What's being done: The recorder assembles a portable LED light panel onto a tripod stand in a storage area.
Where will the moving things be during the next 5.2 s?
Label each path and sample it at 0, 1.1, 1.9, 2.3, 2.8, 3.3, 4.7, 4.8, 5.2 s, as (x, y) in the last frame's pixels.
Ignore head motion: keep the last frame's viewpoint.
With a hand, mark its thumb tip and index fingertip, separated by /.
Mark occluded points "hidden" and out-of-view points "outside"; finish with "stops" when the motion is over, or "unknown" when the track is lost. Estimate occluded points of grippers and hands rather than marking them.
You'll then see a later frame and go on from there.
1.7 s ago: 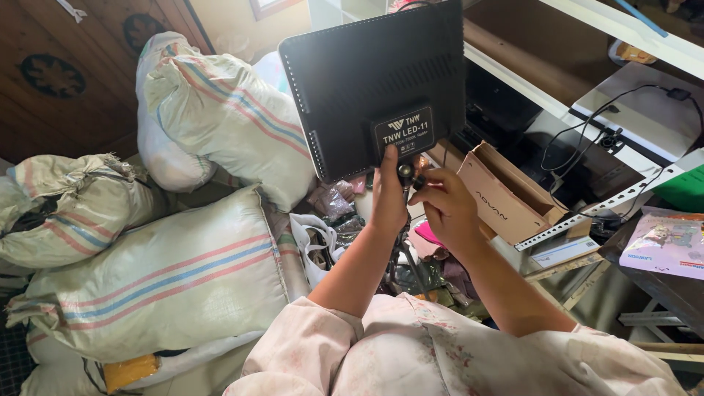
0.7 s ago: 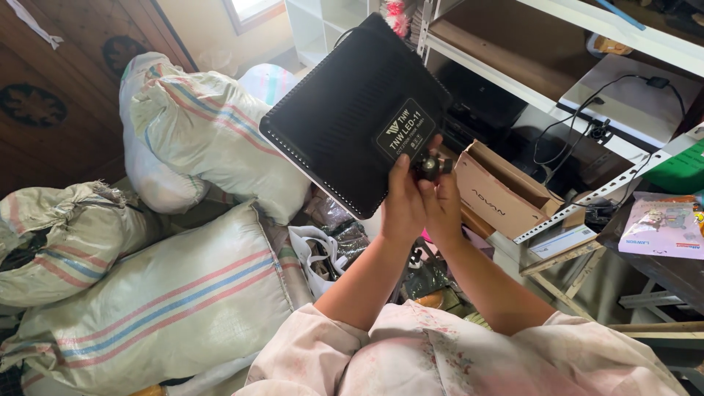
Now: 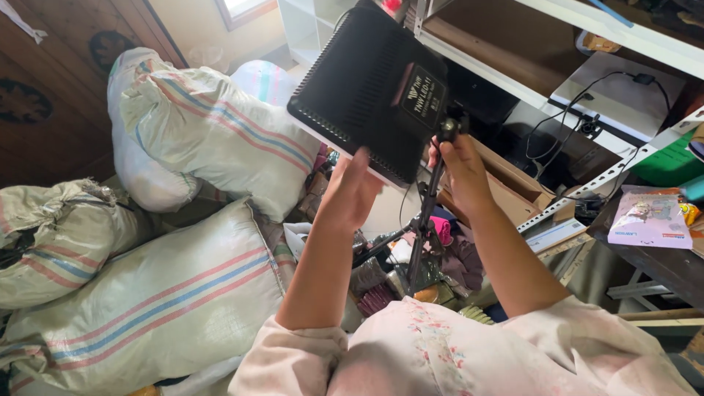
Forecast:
black and white LED light panel: (368, 97) (373, 88) (411, 72) (455, 57) (489, 61) (426, 40) (498, 93) (497, 92) (508, 92)
black tripod stand: (422, 225) (426, 228) (417, 244) (406, 223) (410, 244) (430, 230) (394, 228) (395, 228) (389, 244)
left hand: (361, 154)/(374, 125) (348, 162)/(351, 139) (459, 138)/(412, 71) (410, 153)/(406, 148) (420, 132)/(423, 137) (381, 97)/(408, 86) (434, 117)/(426, 107) (423, 120)/(421, 110) (412, 170)/(418, 167)
right hand: (445, 144)/(435, 142) (475, 134)/(439, 145) (430, 145)/(433, 115) (459, 137)/(453, 143) (416, 171)/(423, 153) (439, 131)/(438, 110) (407, 171)/(404, 169) (408, 190)/(405, 176) (417, 189)/(410, 159)

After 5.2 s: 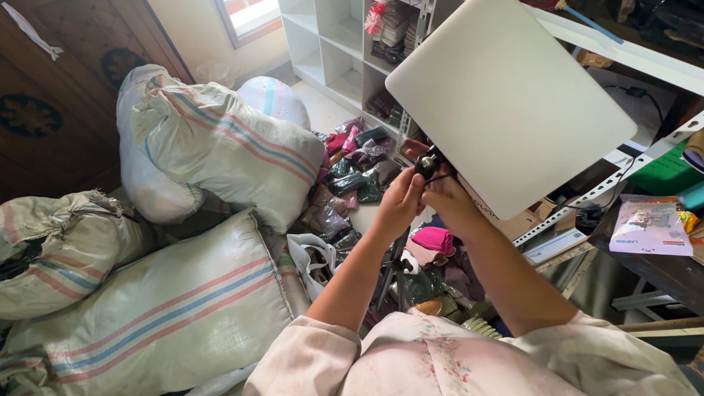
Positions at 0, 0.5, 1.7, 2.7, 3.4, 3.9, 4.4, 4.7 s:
black and white LED light panel: (508, 105) (469, 94) (564, 231) (536, 271) (552, 271) (585, 239) (489, 165) (459, 160)
black tripod stand: (396, 251) (389, 256) (308, 206) (249, 251) (308, 248) (345, 230) (412, 283) (397, 287)
left hand: (418, 178)/(424, 176) (432, 187)/(427, 172) (491, 207)/(472, 184) (451, 307)/(434, 270) (468, 277)/(451, 244) (452, 228)/(446, 189) (434, 182)/(389, 140) (420, 187)/(390, 160)
right hand: (423, 197)/(415, 168) (459, 211)/(437, 171) (488, 219)/(516, 201) (472, 309)/(485, 267) (485, 230)/(497, 220) (684, 118)/(638, 121) (534, 167)/(518, 159) (426, 166)/(421, 157)

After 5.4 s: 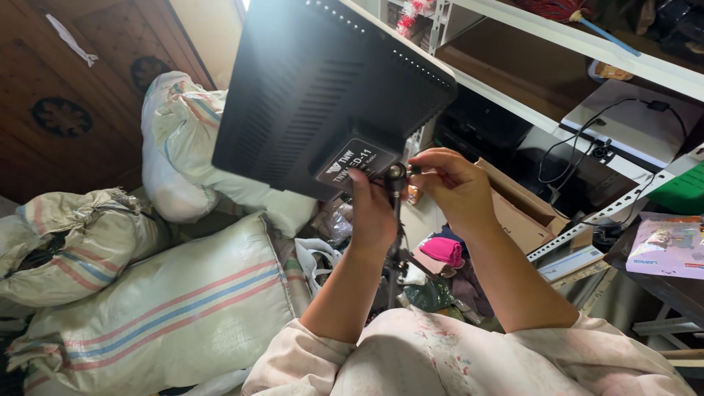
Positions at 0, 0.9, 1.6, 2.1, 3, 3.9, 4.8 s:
black and white LED light panel: (330, 93) (380, 105) (378, 107) (371, 110) (374, 125) (375, 111) (329, 177)
black tripod stand: (395, 253) (417, 269) (412, 270) (408, 272) (411, 266) (420, 269) (414, 272)
left hand: (350, 172)/(388, 161) (405, 179)/(430, 177) (404, 180)/(424, 177) (397, 180)/(420, 178) (401, 183)/(416, 175) (386, 177)/(397, 176) (373, 191)/(383, 162)
right hand: (414, 182)/(416, 161) (451, 203)/(454, 197) (440, 214)/(444, 214) (450, 201)/(448, 212) (418, 210)/(424, 183) (408, 208)/(400, 197) (402, 165)/(396, 150)

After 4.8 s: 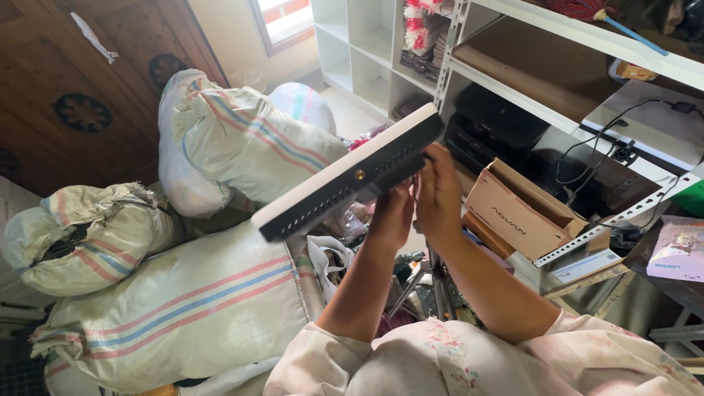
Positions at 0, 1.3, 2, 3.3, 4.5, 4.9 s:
black and white LED light panel: (350, 174) (341, 147) (369, 115) (370, 104) (387, 69) (466, 60)
black tripod stand: (436, 270) (459, 246) (464, 250) (455, 244) (394, 263) (386, 241)
left hand: (394, 189)/(402, 159) (335, 189)/(332, 175) (314, 148)/(301, 129) (321, 127)/(323, 117) (399, 168)/(397, 160) (430, 176)/(427, 181)
right hand: (424, 162)/(419, 147) (451, 161)/(440, 144) (446, 176)/(433, 151) (412, 180)/(420, 161) (412, 163)/(412, 149) (442, 136)/(420, 77)

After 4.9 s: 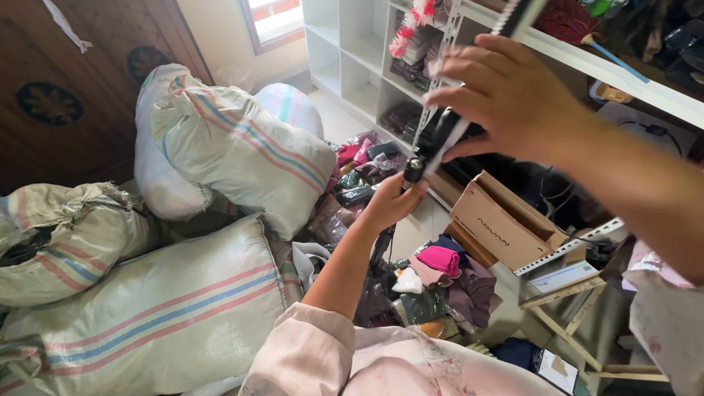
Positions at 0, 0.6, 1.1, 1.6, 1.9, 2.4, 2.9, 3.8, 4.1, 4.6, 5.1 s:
black and white LED light panel: (479, 77) (548, 199) (554, 261) (552, 281) (529, 231) (472, 176) (479, 190) (517, 285) (530, 316) (509, 329) (521, 283)
black tripod stand: (381, 251) (381, 289) (355, 285) (355, 307) (397, 312) (389, 292) (385, 298) (309, 348) (232, 362) (265, 364) (262, 351)
left hand: (426, 187)/(422, 191) (466, 242)/(451, 234) (479, 298)/(460, 271) (471, 304)/(469, 290) (429, 244)/(432, 243) (405, 205)/(413, 221) (405, 217)/(412, 236) (482, 367)/(462, 325) outside/(468, 375) outside (488, 370)/(444, 349)
right hand: (449, 151)/(432, 91) (447, 182)/(473, 146) (454, 207)/(459, 187) (437, 236)/(438, 217) (503, 185)/(475, 162) (445, 214)/(431, 205) (427, 214)/(493, 174) (523, 324)/(458, 278) (538, 356)/(470, 311) (551, 376)/(490, 330) (540, 328)/(481, 288)

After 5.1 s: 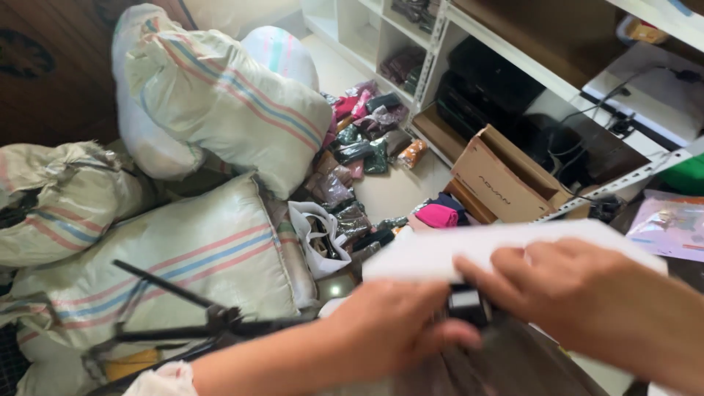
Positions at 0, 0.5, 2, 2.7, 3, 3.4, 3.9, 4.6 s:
black and white LED light panel: (512, 253) (403, 86) (452, 152) (440, 145) (410, 134) (327, 133) (215, 161) (214, 153)
black tripod stand: (231, 324) (328, 266) (360, 261) (368, 262) (368, 287) (367, 264) (321, 234) (296, 248)
thin black power cable: hidden hidden hidden hidden (387, 199) (371, 199) (369, 165) (361, 134)
left hand: (466, 344)/(424, 320) (413, 186)/(408, 183) (375, 181)/(377, 175) (383, 170)/(357, 146) (381, 174)/(342, 154) (345, 161)/(296, 145) (255, 166)/(201, 169) (242, 179)/(186, 168)
right hand: (526, 299)/(467, 258) (418, 164)/(421, 109) (459, 241)/(486, 175) (420, 179)/(461, 144) (435, 200)/(458, 188) (372, 222)/(371, 219) (436, 180)/(435, 173) (417, 168)/(408, 181)

